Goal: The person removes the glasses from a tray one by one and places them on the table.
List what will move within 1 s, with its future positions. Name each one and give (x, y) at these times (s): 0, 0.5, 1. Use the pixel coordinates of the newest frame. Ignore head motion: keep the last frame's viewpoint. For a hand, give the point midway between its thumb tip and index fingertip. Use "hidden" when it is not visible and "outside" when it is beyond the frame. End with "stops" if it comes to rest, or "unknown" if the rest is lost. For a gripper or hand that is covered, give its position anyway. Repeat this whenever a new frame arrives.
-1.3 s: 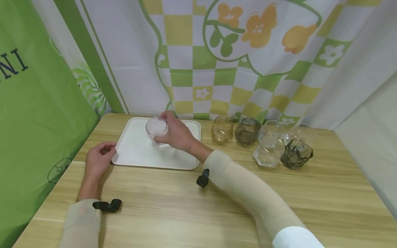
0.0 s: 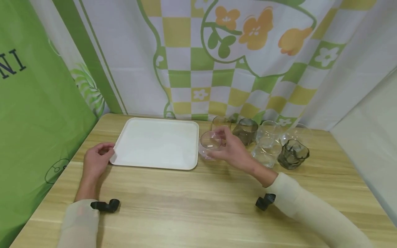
clear pink-tinted glass: (210, 145) (225, 149) (231, 151)
right hand: (214, 143) (229, 146) (235, 146)

